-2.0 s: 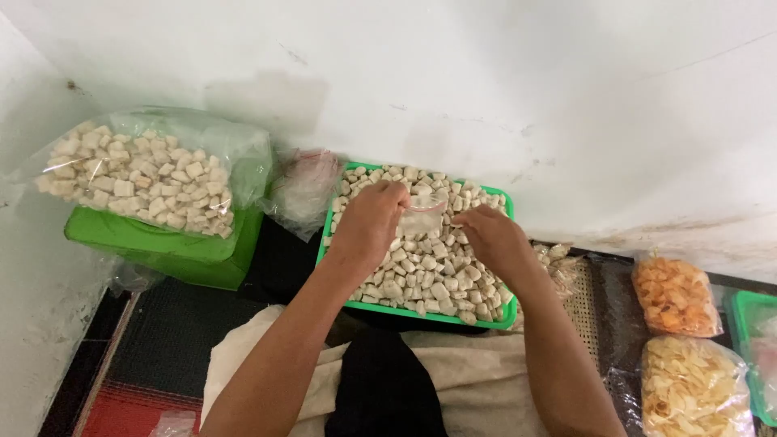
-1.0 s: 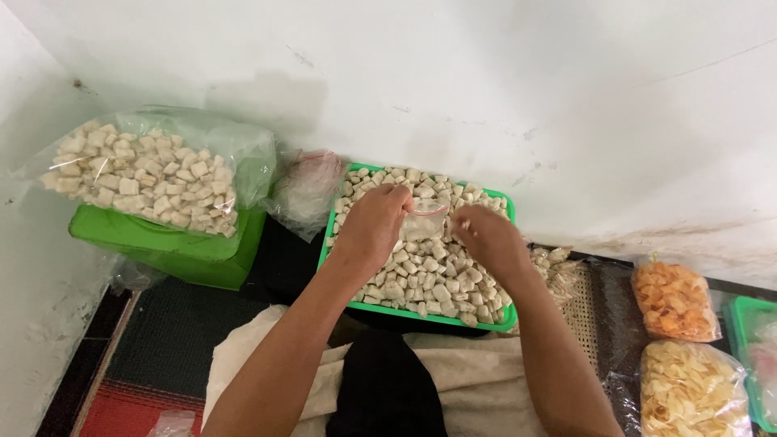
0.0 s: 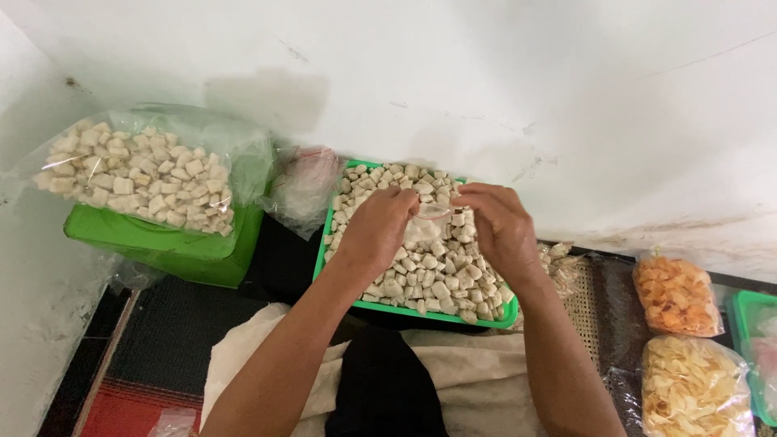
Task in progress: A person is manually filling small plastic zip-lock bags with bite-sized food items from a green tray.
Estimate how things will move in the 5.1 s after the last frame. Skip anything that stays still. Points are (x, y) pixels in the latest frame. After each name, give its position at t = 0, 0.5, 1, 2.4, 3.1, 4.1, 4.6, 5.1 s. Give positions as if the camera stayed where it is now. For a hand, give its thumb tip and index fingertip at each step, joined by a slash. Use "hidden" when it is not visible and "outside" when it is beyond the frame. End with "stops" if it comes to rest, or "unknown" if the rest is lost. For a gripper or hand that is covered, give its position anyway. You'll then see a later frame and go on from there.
small clear zip-lock bag with red strip: (426, 226) (417, 214) (418, 215) (424, 242) (423, 218) (418, 217) (417, 220) (424, 226)
left hand: (408, 213)/(413, 213) (398, 204)/(400, 209) (398, 203)/(401, 210) (403, 231)/(417, 229) (399, 211)/(405, 211) (399, 206)/(403, 210) (399, 207)/(403, 211) (404, 213)/(409, 215)
right hand: (479, 206)/(456, 203) (442, 236)/(442, 229) (433, 240)/(444, 236) (450, 226)/(440, 227) (488, 205)/(463, 201) (461, 228)/(460, 215) (460, 233)/(458, 220) (457, 209)/(464, 196)

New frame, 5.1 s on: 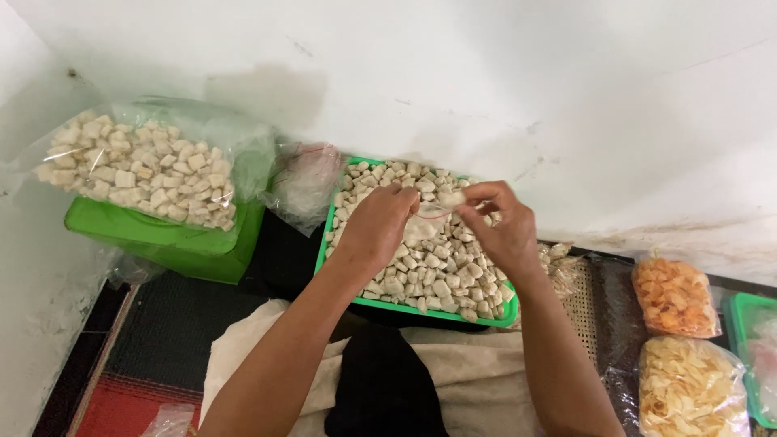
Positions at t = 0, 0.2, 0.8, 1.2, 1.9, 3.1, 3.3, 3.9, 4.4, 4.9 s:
beige bite-sized food piece: (452, 198) (436, 212) hidden hidden hidden hidden hidden hidden hidden hidden
left hand: (405, 212)/(410, 214) (410, 219)/(415, 220) (413, 216)/(417, 217) (418, 219)/(422, 223) (404, 206)/(407, 209) (412, 224)/(421, 226) (412, 225)/(420, 224) (405, 208)/(408, 210) stops
right hand: (458, 208)/(466, 196) (440, 218)/(444, 202) (444, 226)/(434, 217) (435, 241)/(422, 224) (443, 256)/(437, 244) (450, 224)/(438, 219) (461, 223)/(438, 223) (478, 213)/(462, 204) (441, 250)/(448, 236) (448, 231)/(450, 221)

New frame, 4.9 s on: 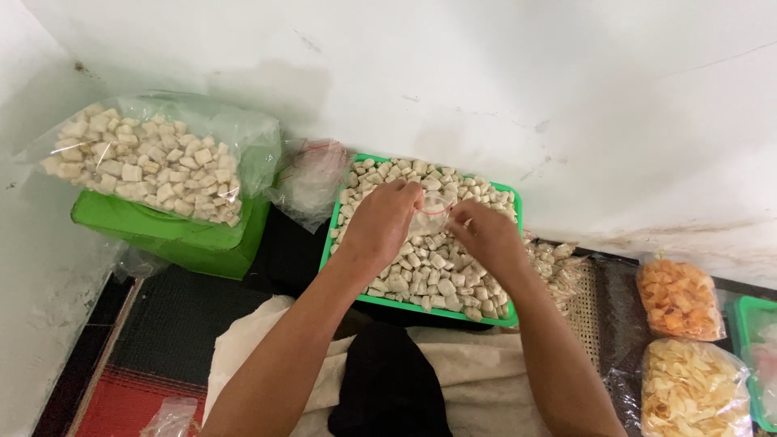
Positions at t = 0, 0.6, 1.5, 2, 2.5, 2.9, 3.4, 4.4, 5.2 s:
small clear zip-lock bag with red strip: (431, 217) (431, 235) (437, 231) (433, 237) (433, 242) (435, 248) (444, 245) (529, 247) (529, 240)
left hand: (411, 209)/(414, 211) (419, 223)/(422, 223) (422, 219)/(425, 221) (423, 219)/(427, 224) (426, 224)/(427, 225) (434, 228)/(429, 226) (439, 225)/(434, 224) (427, 205)/(425, 200) (380, 149)/(388, 128)
right hand: (452, 229)/(454, 219) (450, 221)/(441, 217) (467, 231)/(438, 214) (449, 239)/(430, 220) (445, 237)/(443, 228) (447, 235)/(446, 231) (458, 235)/(455, 216) (530, 250)/(528, 246) (538, 239)/(536, 229)

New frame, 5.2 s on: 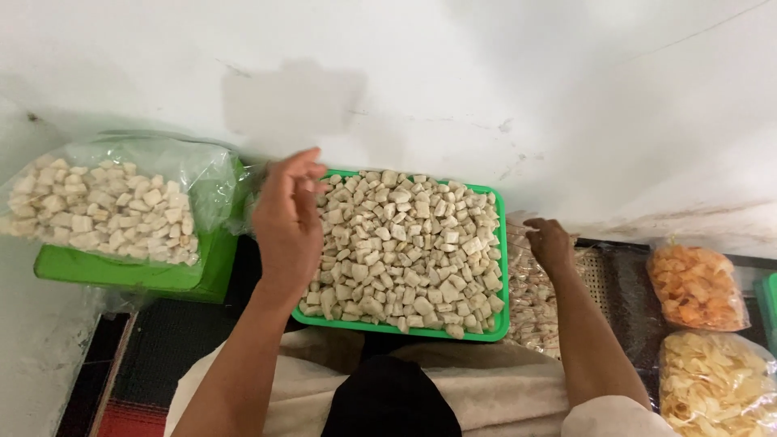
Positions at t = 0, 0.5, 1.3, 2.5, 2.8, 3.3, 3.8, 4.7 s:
small clear zip-lock bag with red strip: hidden hidden hidden (339, 197) (384, 206) (409, 213) (415, 212) (421, 235)
left hand: (309, 174)/(316, 150) (207, 173)/(208, 136) (169, 185)/(169, 156) (332, 199)/(276, 155) (384, 231)/(381, 227) (378, 234)/(382, 227) (402, 255)/(400, 255) (401, 224)/(410, 207)
right hand: (529, 234)/(526, 223) (463, 175)/(450, 166) (295, 206)/(295, 179) (362, 187)/(358, 178) (403, 200)/(403, 191) (439, 202)/(446, 195) (439, 197)/(444, 187) (439, 220)/(442, 188)

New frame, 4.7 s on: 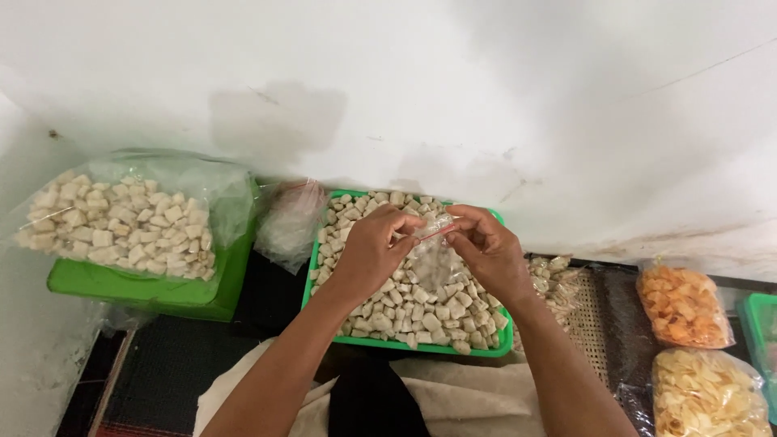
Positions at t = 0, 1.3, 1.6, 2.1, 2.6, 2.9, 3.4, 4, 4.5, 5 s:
small clear zip-lock bag with red strip: (433, 252) (434, 258) (435, 260) (422, 256) (426, 257) (429, 248) (414, 220) (414, 229) (424, 244) (428, 240)
beige bite-sized food piece: hidden hidden hidden hidden hidden hidden (473, 259) (446, 253) (434, 229) hidden
left hand: (414, 242)/(424, 226) (421, 240)/(424, 228) (413, 237)/(418, 233) (412, 235)/(414, 240) (417, 250)/(420, 242) (400, 236)/(409, 234) (374, 220)/(387, 215) (377, 228)/(395, 221) (395, 241)/(407, 237) (407, 232)/(407, 236)
right hand: (450, 238)/(453, 208) (449, 235)/(451, 228) (449, 235)/(452, 229) (440, 253)/(427, 242) (439, 255)/(434, 251) (450, 249)/(442, 236) (484, 269)/(477, 253) (455, 259)/(454, 248) (441, 236)/(435, 218) (453, 234)/(444, 216)

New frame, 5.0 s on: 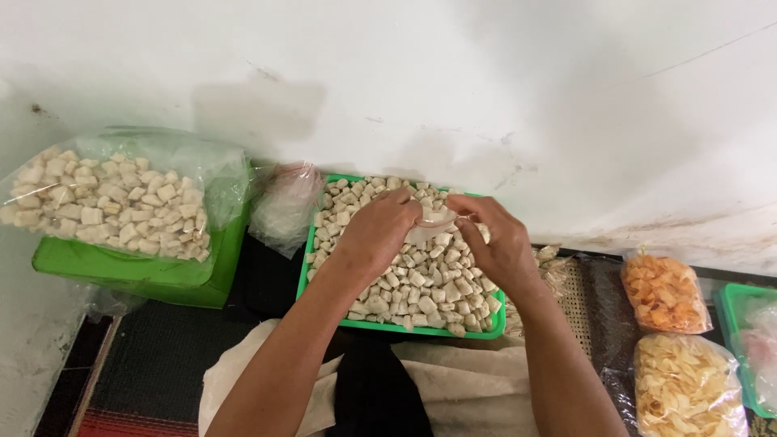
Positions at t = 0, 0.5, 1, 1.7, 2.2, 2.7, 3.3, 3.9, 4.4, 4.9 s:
small clear zip-lock bag with red strip: (431, 227) (433, 228) (440, 231) (442, 232) (443, 230) (439, 227) (417, 213) (416, 218) (428, 236) (428, 240)
beige bite-sized food piece: hidden hidden hidden hidden hidden hidden (437, 250) (453, 213) (434, 222) hidden
left hand: (409, 219)/(409, 223) (420, 214)/(414, 222) (426, 220)/(426, 225) (429, 225)/(425, 229) (422, 223)/(421, 227) (417, 216)/(415, 221) (397, 204)/(392, 208) (399, 213)/(396, 218) (406, 229)/(413, 230) (404, 229)/(413, 230)
right hand: (457, 220)/(449, 202) (448, 231)/(451, 217) (445, 241)/(445, 229) (444, 245)/(440, 236) (451, 250)/(444, 241) (453, 245)/(446, 232) (451, 255)/(439, 245) (462, 226)/(460, 210) (445, 224)/(439, 214) (456, 231)/(429, 229)

